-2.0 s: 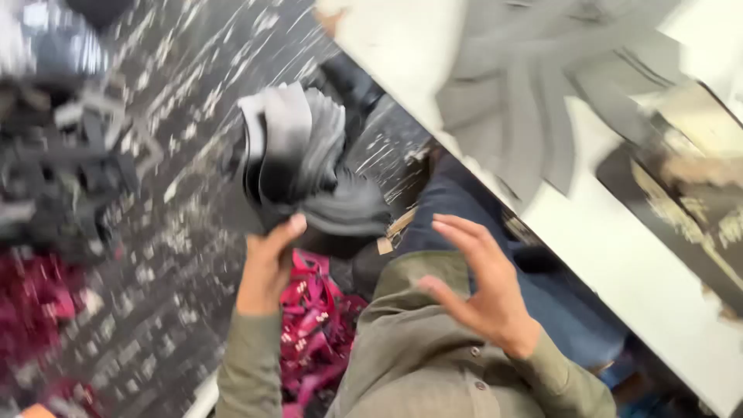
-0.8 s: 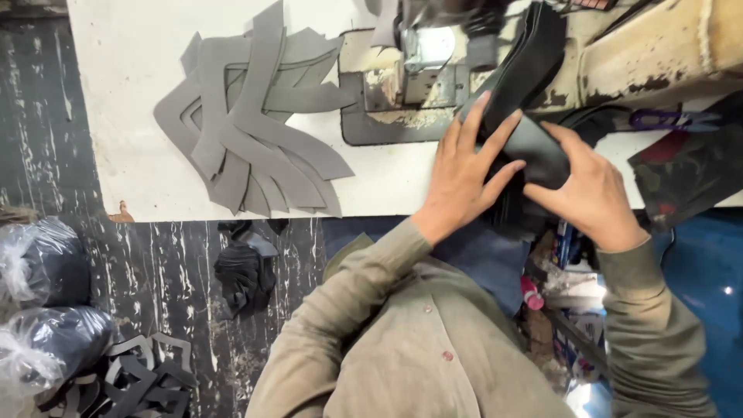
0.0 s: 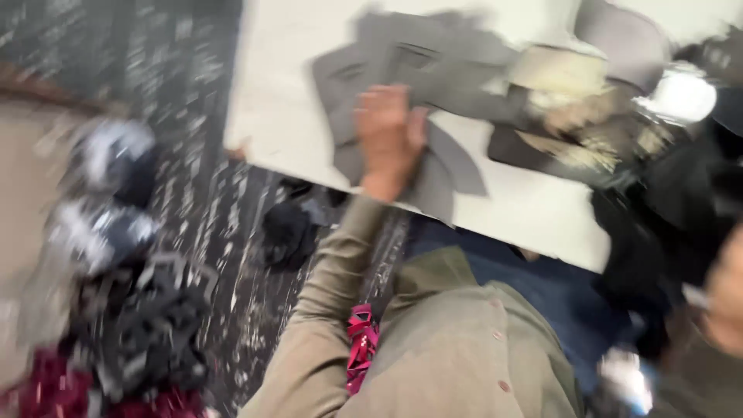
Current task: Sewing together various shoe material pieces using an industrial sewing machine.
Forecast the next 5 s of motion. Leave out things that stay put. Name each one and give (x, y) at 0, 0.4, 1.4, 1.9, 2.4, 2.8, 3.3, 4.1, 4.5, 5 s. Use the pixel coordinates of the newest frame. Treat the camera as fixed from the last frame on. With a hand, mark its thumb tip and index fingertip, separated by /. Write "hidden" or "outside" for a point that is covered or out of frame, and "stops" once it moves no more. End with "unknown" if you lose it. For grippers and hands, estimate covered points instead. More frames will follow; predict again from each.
grey V-shaped shoe piece: (418, 110) (387, 133) (527, 194) (528, 192) (531, 186) (548, 193) (577, 170) (622, 135) (599, 125) (609, 100)
black V-shaped shoe piece: hidden (578, 205) (535, 143) (532, 144) (543, 125) (552, 136) (557, 132) (584, 161) (554, 128) (543, 130)
left hand: (415, 111)/(397, 87) (387, 134)/(387, 119) (574, 153)/(594, 112) (578, 145)/(593, 116) (583, 136)/(586, 104) (591, 142)/(597, 102) (589, 139)/(591, 105) (595, 104)/(605, 79) (583, 125)/(593, 90) (568, 144)/(585, 107)
right hand: (711, 220)/(718, 218) (588, 228)/(590, 214) (507, 231)/(499, 228) (499, 229)/(497, 226) (521, 221)/(519, 216) (552, 213)/(550, 210) (590, 180)/(588, 175) (618, 161)/(630, 152) (578, 172)/(568, 172) (591, 151)/(579, 150)

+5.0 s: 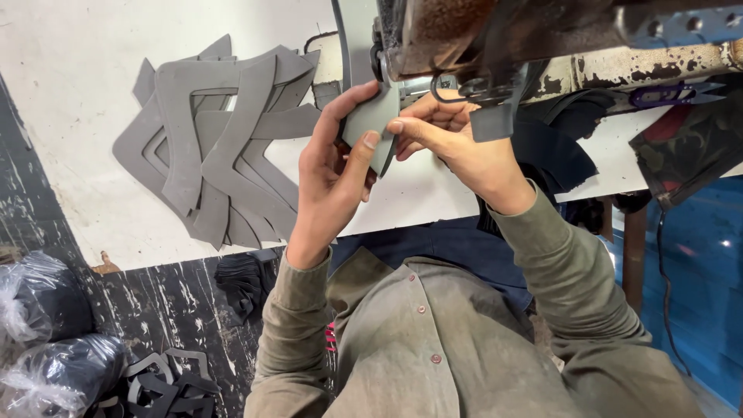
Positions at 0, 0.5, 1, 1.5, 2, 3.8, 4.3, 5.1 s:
grey V-shaped shoe piece: (369, 81) (355, 56) (352, 44) (352, 44) (352, 44) hidden hidden hidden
grey V-shaped shoe piece: (217, 166) (217, 166) (217, 166) (285, 204) (382, 179) (391, 165) (394, 183) (391, 183)
black V-shaped shoe piece: hidden hidden (525, 129) (406, 154) (361, 122) (430, 148) (420, 137) (425, 128)
left hand: (373, 132)/(368, 86) (373, 76)/(368, 54) (297, 126)/(273, 88) (292, 197)/(295, 188) (362, 160)/(390, 146) (372, 75)/(368, 44) (375, 77)/(373, 44) (378, 84)/(368, 40)
right hand: (403, 124)/(396, 124) (418, 110)/(410, 106) (547, 112)/(553, 107) (405, 183)/(401, 176) (407, 231)/(409, 222) (430, 153)/(428, 135) unknown

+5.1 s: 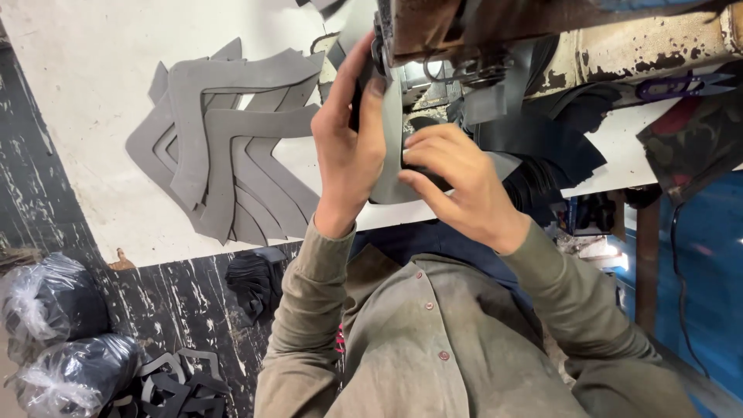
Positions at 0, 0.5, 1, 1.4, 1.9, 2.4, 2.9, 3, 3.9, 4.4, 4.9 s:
grey V-shaped shoe piece: (391, 180) (397, 173) (382, 117) (396, 109) (384, 104) (367, 84) (342, 39) (351, 44) (351, 44) (351, 44) hidden
black V-shaped shoe piece: (424, 125) (362, 123) (363, 140) (390, 144) (354, 121) (346, 114) hidden hidden hidden hidden hidden
grey V-shaped shoe piece: (221, 123) (221, 123) (221, 123) (221, 123) (221, 123) (221, 123) (221, 123) (221, 123) (367, 167) (386, 185) (371, 195)
black V-shaped shoe piece: hidden hidden hidden hidden hidden hidden (486, 128) (507, 132) (402, 209) (357, 152) (345, 118)
left hand: (378, 84)/(368, 41) (382, 118)/(366, 77) (392, 122)/(369, 85) (365, 73)/(356, 43) (376, 109)/(364, 66) (373, 104)/(367, 70) (353, 68)/(331, 36) (292, 107)/(297, 51) (337, 179)/(353, 167) (378, 144)/(381, 100) (376, 111)/(367, 87)
right hand: (407, 177)/(410, 153) (408, 167)/(416, 162) (430, 114)/(443, 95) (422, 125)/(427, 111) (409, 139)/(402, 138) (405, 112)/(395, 113) (483, 105)/(483, 90) (512, 120)/(533, 98) (382, 216)/(379, 205) (387, 235)/(387, 230) (383, 221)/(378, 216)

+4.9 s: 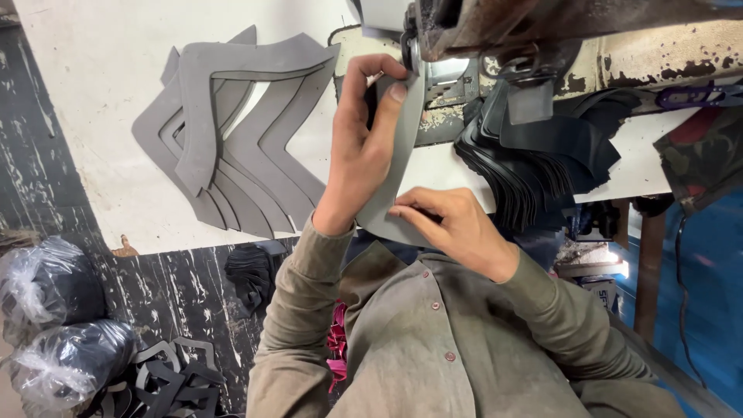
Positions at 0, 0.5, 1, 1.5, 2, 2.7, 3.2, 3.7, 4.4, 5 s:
grey V-shaped shoe piece: (389, 186) (403, 178) (410, 114) (422, 99) (408, 88) (402, 49) (378, 32) stops
black V-shaped shoe piece: (371, 104) (373, 99) (389, 140) (414, 133) (375, 110) hidden hidden hidden hidden hidden
grey V-shaped shoe piece: (195, 60) (195, 60) (195, 60) (195, 60) (195, 60) (195, 60) (195, 60) (233, 112) (380, 221) (393, 235)
black V-shaped shoe piece: hidden hidden hidden hidden hidden hidden (529, 132) (549, 129) (368, 240) (377, 267)
grey V-shaped shoe piece: hidden (245, 60) (245, 60) (245, 60) (245, 60) (245, 60) (245, 60) (259, 119) (240, 121) (240, 121)
left hand: (405, 98)/(397, 74) (408, 90)/(391, 56) (421, 133)/(401, 100) (394, 68)/(389, 37) (400, 96)/(393, 50) (409, 69)/(407, 44) (318, 48)/(320, 3) (254, 116)/(226, 98) (359, 170)/(382, 154) (390, 139)/(400, 101)
right hand: (402, 213)/(397, 208) (425, 168)/(420, 165) (449, 112)/(456, 90) (446, 117)/(445, 110) (431, 121)/(423, 119) (443, 96)/(428, 95) (504, 150)/(541, 132) (557, 149)/(571, 148) (411, 240)/(409, 234) (417, 253)/(418, 254)

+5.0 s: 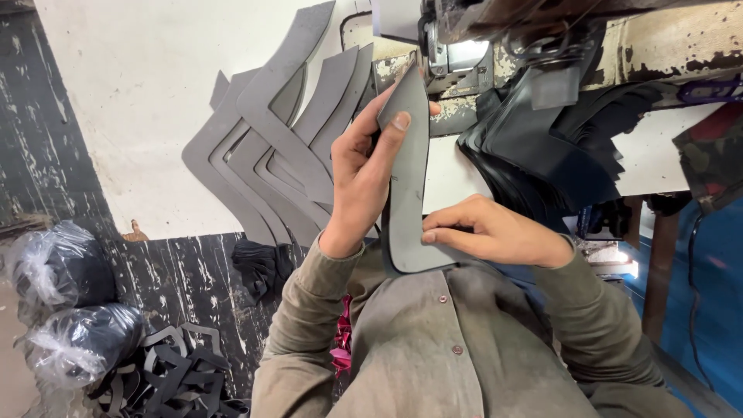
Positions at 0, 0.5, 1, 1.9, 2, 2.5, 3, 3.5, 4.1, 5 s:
grey V-shaped shoe piece: (406, 215) (410, 179) (391, 187) (420, 166) (420, 161) (439, 90) (429, 86) (420, 76) (407, 52) (392, 10)
black V-shaped shoe piece: (388, 250) (385, 134) (374, 90) (385, 96) (383, 91) (402, 122) (391, 114) (381, 107) (379, 86) hidden
grey V-shaped shoe piece: (253, 104) (253, 104) (253, 104) (253, 104) (253, 104) (253, 104) (253, 104) (253, 104) (253, 104) (251, 83)
left hand: (404, 118)/(414, 79) (417, 116)/(416, 81) (413, 74)/(403, 50) (422, 89)/(402, 46) (420, 83)/(399, 42) (434, 120)/(413, 81) (404, 62)/(398, 24) (406, 103)/(399, 52) (410, 83)/(407, 45) (276, 87)/(261, 64)
right hand: (428, 238)/(428, 238) (407, 214)/(404, 214) (405, 203)/(400, 199) (437, 170)/(431, 165) (439, 160)/(432, 154) (472, 91)/(478, 80) (438, 116)/(436, 110) (433, 114)/(429, 115) (439, 94)/(428, 97) (503, 106)/(525, 85)

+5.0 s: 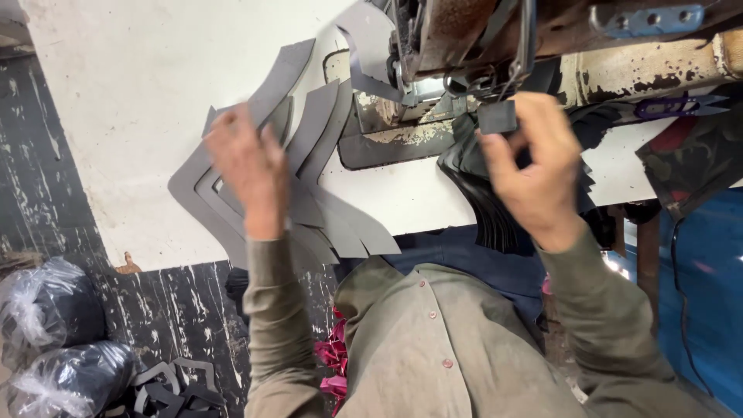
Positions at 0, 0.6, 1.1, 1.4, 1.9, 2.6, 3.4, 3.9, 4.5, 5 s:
grey V-shaped shoe piece: (246, 122) (302, 195) (391, 226) (389, 209) (381, 215) (395, 182) (394, 112) (404, 116) (385, 94) (378, 51)
black V-shaped shoe piece: (517, 145) (452, 160) (372, 141) (373, 150) (368, 122) (361, 117) (377, 138) (375, 119) (359, 135) hidden
left hand: (269, 123)/(255, 103) (289, 189)/(297, 186) (380, 169)/(403, 147) (390, 154)/(395, 107) (395, 120)/(394, 95) (390, 106)/(377, 82) (399, 122)/(384, 92) (396, 110)/(378, 70) (382, 143)/(375, 99) (391, 83)/(387, 61)
right hand: (476, 135)/(493, 116) (453, 179)/(451, 177) (416, 258)/(412, 252) (396, 240)/(394, 237) (396, 232)/(393, 227) (415, 178)/(412, 173) (456, 114)/(450, 100) (425, 147)/(418, 143) (413, 133)/(404, 134) (424, 113)/(414, 109)

